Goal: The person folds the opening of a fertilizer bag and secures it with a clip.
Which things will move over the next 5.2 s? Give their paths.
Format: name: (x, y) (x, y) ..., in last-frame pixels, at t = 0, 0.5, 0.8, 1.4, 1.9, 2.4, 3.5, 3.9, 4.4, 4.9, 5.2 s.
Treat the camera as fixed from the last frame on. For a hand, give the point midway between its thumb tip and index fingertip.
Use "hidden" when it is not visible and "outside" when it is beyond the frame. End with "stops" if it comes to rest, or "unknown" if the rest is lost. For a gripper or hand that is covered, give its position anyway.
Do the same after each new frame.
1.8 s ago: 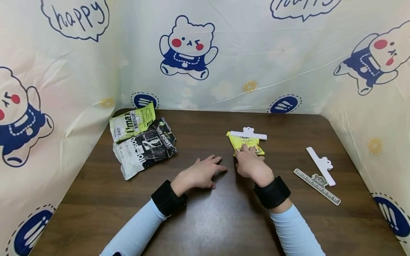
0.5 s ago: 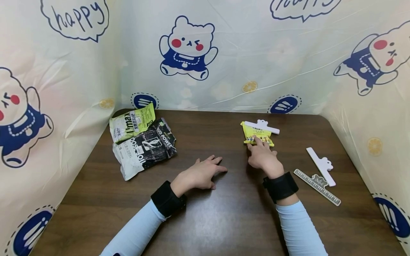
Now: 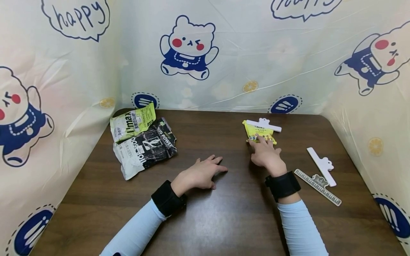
small yellow packet with white clip: (261, 132) (267, 129) (270, 127) (272, 125) stops
black and white fertilizer bag: (146, 149) (146, 149) (146, 149) (146, 149) (146, 149) (146, 149) (146, 148) (149, 149) (160, 157) (160, 157) (165, 158)
right hand: (245, 147) (252, 145) (255, 144) (258, 142) (256, 142) (244, 148) unknown

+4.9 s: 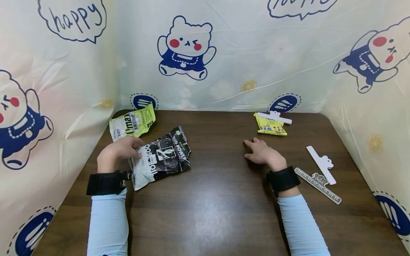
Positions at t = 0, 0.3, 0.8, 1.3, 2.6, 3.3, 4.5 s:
black and white fertilizer bag: (160, 158) (164, 158) (178, 160) (194, 163) (214, 173) (218, 176) (222, 178)
left hand: (137, 151) (141, 152) (158, 155) (175, 159) (201, 172) (208, 177) (214, 159)
right hand: (239, 148) (233, 150) (229, 152) (228, 154) (225, 157) (226, 158) (229, 160)

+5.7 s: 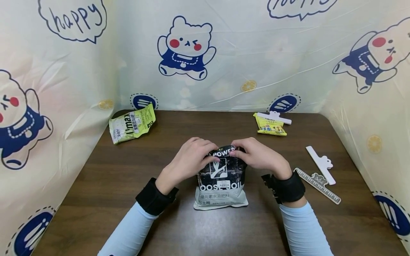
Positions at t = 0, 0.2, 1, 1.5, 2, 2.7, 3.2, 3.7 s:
black and white fertilizer bag: (220, 177) (221, 176) (217, 165) (217, 167) (217, 170) stops
left hand: (213, 156) (213, 156) (208, 151) (211, 154) (211, 154) (210, 156) (209, 157) (199, 153)
right hand: (225, 155) (225, 153) (231, 139) (229, 150) (228, 157) (229, 159) (219, 157) (218, 159)

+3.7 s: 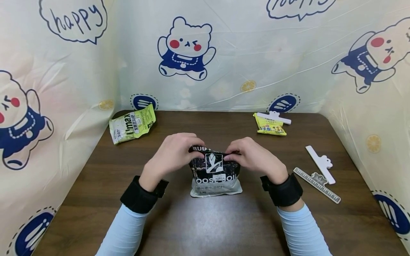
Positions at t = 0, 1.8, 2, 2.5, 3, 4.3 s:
black and white fertilizer bag: (215, 171) (218, 158) (219, 159) (217, 163) (215, 164) (215, 166)
left hand: (199, 153) (192, 143) (192, 143) (208, 149) stops
right hand: (219, 159) (224, 150) (225, 150) (220, 152) (219, 152) (226, 154)

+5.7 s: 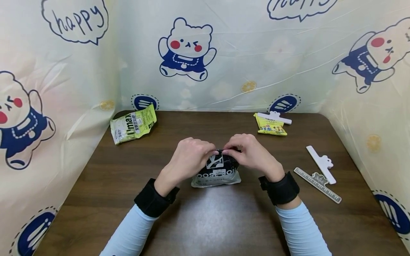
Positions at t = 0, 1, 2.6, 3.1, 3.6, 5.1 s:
right hand: (217, 153) (214, 155) (210, 159) (216, 157) (221, 153) (261, 144)

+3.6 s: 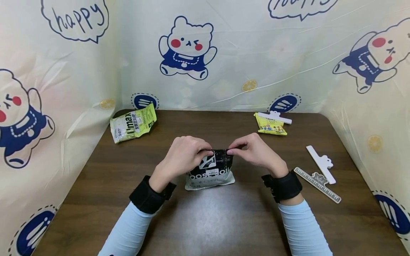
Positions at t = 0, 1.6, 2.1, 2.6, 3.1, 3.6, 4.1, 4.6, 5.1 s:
long white bag clip: (322, 164) (322, 164) (319, 164) (317, 164) (309, 160) (300, 159) (286, 154) (272, 147) (263, 146)
right hand: (222, 153) (261, 144) (302, 143) (316, 160) (307, 157) (296, 153) (278, 149) (265, 144) (259, 144)

